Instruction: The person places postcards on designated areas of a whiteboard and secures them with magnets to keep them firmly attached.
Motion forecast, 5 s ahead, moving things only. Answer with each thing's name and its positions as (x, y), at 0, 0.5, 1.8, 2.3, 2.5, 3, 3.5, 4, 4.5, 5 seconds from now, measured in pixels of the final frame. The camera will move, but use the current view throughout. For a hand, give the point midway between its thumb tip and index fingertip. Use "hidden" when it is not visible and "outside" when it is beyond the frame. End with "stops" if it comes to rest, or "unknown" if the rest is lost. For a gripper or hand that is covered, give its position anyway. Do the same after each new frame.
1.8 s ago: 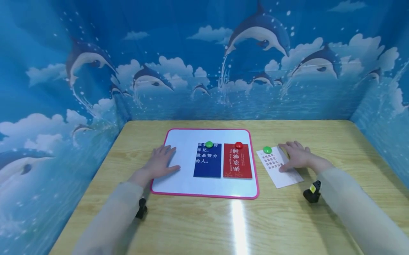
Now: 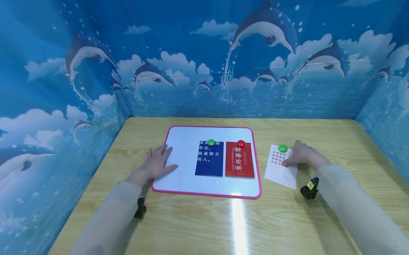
white postcard with red text: (281, 166) (282, 166) (291, 167) (293, 168) (295, 169) (296, 169) (294, 170) (286, 165) (262, 159) (228, 156)
right hand: (290, 156) (288, 156) (297, 158) (300, 158) (301, 159) (302, 159) (298, 155) (290, 151) (270, 145) (239, 140)

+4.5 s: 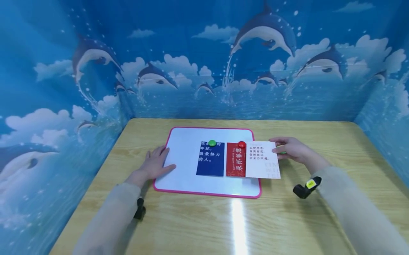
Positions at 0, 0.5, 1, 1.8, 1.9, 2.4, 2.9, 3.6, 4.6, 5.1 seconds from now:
white postcard with red text: (263, 159) (229, 156) (200, 157) (194, 158) (193, 158) (188, 159) stops
right hand: (270, 146) (240, 141) (212, 141) (205, 138) (205, 138) (202, 136) (205, 135) (221, 136) (248, 138) (255, 139)

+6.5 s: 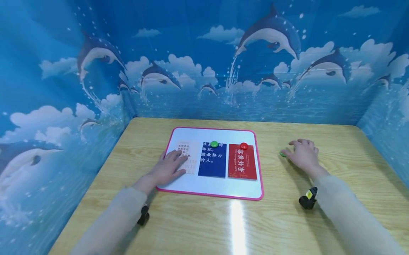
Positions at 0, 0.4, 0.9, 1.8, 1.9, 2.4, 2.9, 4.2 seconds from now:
green round magnet: (283, 153) (284, 152) (284, 152) (271, 144) (266, 142) (241, 135) (227, 136) (194, 144)
right hand: (286, 147) (285, 150) (285, 152) (270, 144) (266, 142) (241, 136) (226, 136) (193, 144)

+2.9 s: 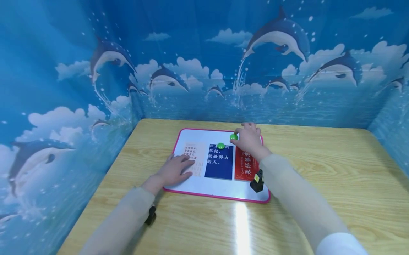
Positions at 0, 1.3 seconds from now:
green round magnet: (234, 137) (201, 145)
right hand: (233, 138) (200, 145)

